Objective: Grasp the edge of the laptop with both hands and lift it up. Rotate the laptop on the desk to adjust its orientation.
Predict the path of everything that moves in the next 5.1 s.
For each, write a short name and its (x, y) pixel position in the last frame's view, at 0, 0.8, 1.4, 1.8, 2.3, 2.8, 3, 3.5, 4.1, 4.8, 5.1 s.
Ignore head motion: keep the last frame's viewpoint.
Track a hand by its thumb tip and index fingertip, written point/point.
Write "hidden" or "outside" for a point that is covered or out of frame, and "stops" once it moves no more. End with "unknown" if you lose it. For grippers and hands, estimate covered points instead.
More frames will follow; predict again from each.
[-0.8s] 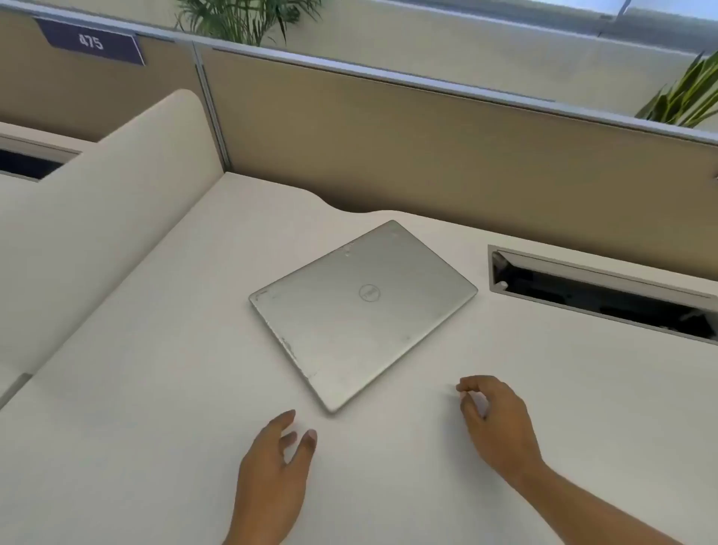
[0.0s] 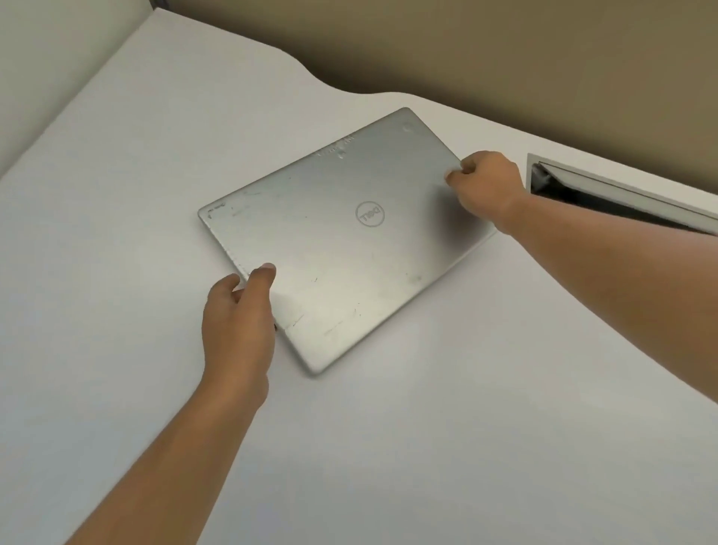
silver Dell laptop: (361, 227) (397, 253) (487, 481) (503, 532) (498, 541) (497, 544) (500, 544) outside outside stops
left hand: (270, 264)/(256, 271) (266, 286)/(276, 320) (330, 463)/(324, 507) (344, 508)/(331, 544) outside outside outside (362, 541)/outside (332, 476)/(309, 467) (372, 464)/(316, 453) (378, 502)/(321, 434)
right hand: (454, 173)/(470, 184) (515, 142)/(525, 166) (624, 359)/(611, 405) (627, 404)/(645, 457) (620, 416)/(616, 441) (607, 444)/(615, 458) (606, 446)/(615, 457) (615, 442)/(619, 454) (614, 516)/outside (593, 524)/(625, 520) (590, 523)/(640, 495)

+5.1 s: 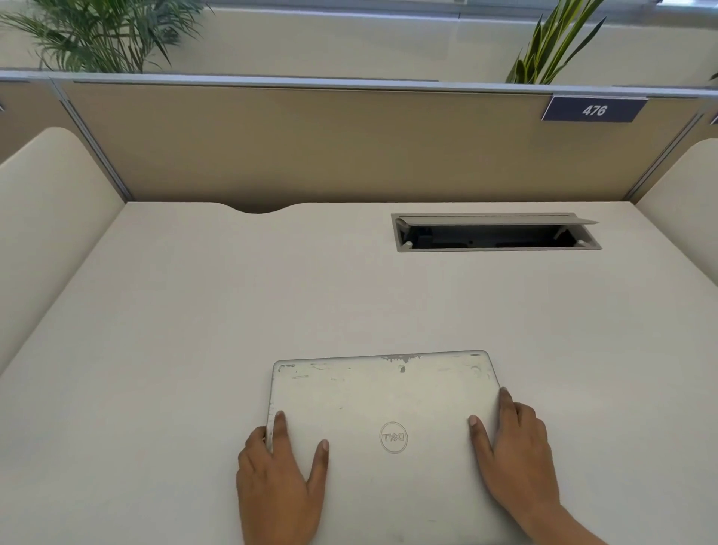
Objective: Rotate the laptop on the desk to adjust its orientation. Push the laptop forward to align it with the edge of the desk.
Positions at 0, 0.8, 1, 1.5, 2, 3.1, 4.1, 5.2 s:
silver Dell laptop: (394, 447) (393, 447) (391, 449) (393, 447) (390, 432) (370, 303) (370, 302) (369, 278)
left hand: (323, 447)/(282, 427) (321, 447)/(280, 424) (323, 446)/(273, 422) (326, 442)/(266, 414) (321, 422)/(265, 376) (320, 294)/(273, 271) (321, 293)/(314, 275) (322, 268)/(315, 245)
right hand: (474, 420)/(506, 393) (474, 419)/(507, 394) (471, 420)/(503, 395) (471, 409)/(499, 383) (467, 388)/(491, 369) (432, 274)/(452, 268) (404, 290)/(412, 269) (414, 258)/(415, 233)

